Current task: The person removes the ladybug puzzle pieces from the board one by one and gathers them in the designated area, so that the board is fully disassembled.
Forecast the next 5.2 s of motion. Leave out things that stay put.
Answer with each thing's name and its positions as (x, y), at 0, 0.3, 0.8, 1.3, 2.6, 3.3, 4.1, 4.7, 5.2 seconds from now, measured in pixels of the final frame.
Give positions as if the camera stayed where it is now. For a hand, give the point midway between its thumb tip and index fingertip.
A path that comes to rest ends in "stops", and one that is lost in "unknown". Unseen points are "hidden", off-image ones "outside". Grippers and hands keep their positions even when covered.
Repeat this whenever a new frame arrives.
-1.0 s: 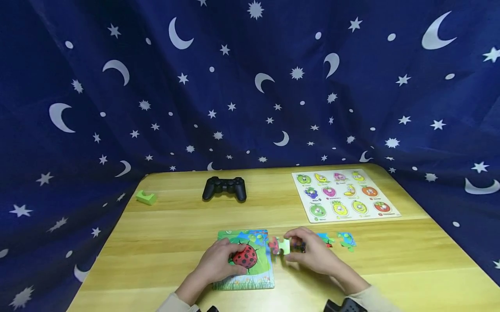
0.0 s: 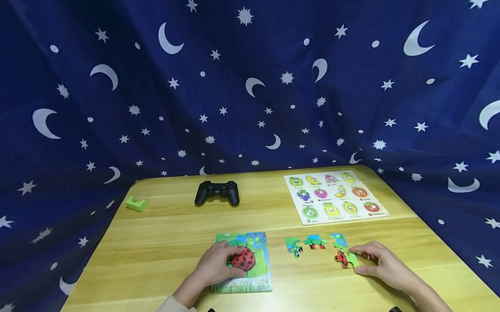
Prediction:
left hand: (250, 267) (250, 267) (250, 267) (251, 267) (249, 262) (242, 262) (237, 267) stops
right hand: (360, 262) (360, 262) (360, 262) (362, 263) (265, 260) (255, 266) stops

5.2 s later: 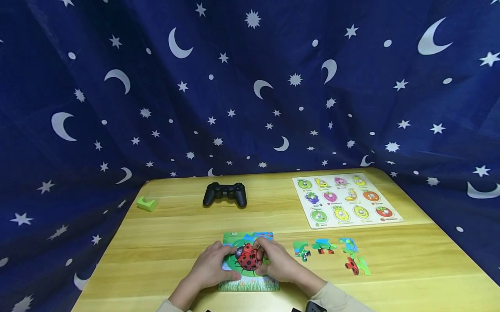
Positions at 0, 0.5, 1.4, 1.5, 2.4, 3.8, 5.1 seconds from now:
red black-spotted puzzle piece: (250, 257) (249, 256) (250, 255) (252, 255) (347, 258) (333, 267) (332, 267)
right hand: (259, 266) (257, 264) (258, 263) (261, 262) (360, 262) (345, 270) (345, 271)

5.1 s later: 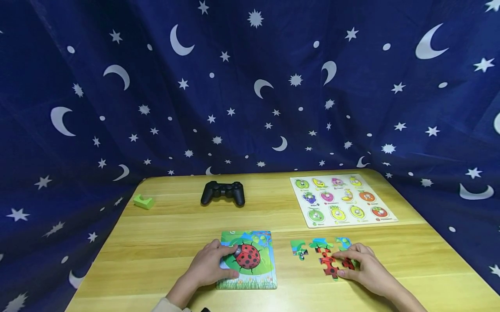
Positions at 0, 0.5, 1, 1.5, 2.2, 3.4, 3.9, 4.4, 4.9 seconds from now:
green ladybug-head puzzle piece: (233, 257) (233, 257) (233, 257) (233, 257) (232, 256) (235, 254) (319, 245) (322, 268) (312, 272)
right hand: (342, 269) (341, 264) (278, 261) (242, 264) (241, 264) (243, 260) (325, 250) (333, 273) (321, 278)

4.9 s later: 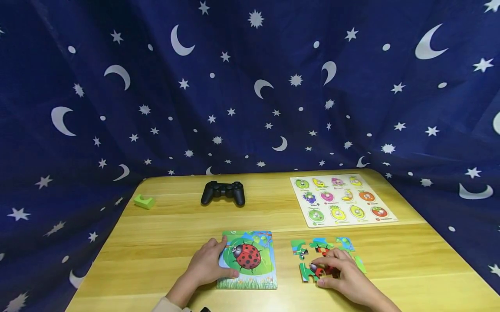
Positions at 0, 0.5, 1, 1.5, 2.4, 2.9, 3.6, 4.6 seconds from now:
left hand: (237, 258) (237, 259) (237, 258) (237, 259) (237, 259) (246, 265) (251, 269) (250, 269)
right hand: (321, 278) (320, 277) (319, 279) (319, 278) (271, 275) (266, 278) stops

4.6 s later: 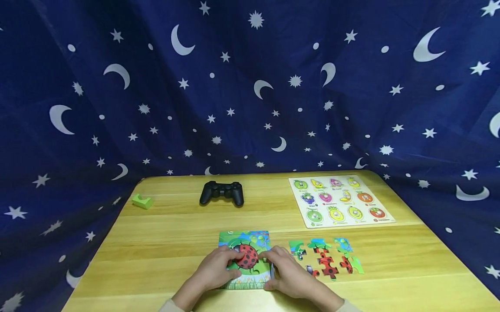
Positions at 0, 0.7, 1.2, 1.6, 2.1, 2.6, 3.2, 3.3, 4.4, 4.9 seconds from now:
green and white corner puzzle piece: (265, 276) (299, 266) (384, 290) (370, 293) stops
right hand: (265, 276) (307, 269) (398, 296) (385, 301) (380, 300) (379, 303) (379, 302) (380, 302) (258, 276) (256, 281)

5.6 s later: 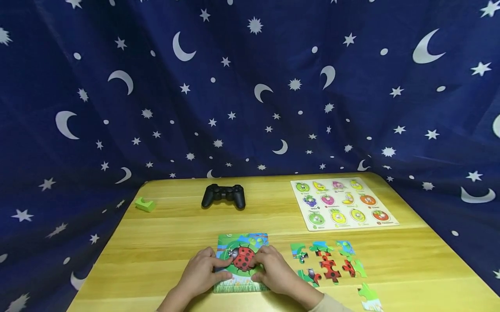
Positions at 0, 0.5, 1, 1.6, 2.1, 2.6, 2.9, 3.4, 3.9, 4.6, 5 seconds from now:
green and white edge puzzle piece: (242, 282) (242, 278) (251, 276) (376, 273) (341, 298) (340, 298) (339, 299) (341, 299) (341, 299) (336, 301) (336, 301)
right hand: (254, 279) (250, 281) (263, 281) (393, 282) (353, 302) (351, 301) (350, 303) (351, 302) (352, 302) (329, 277) (283, 273)

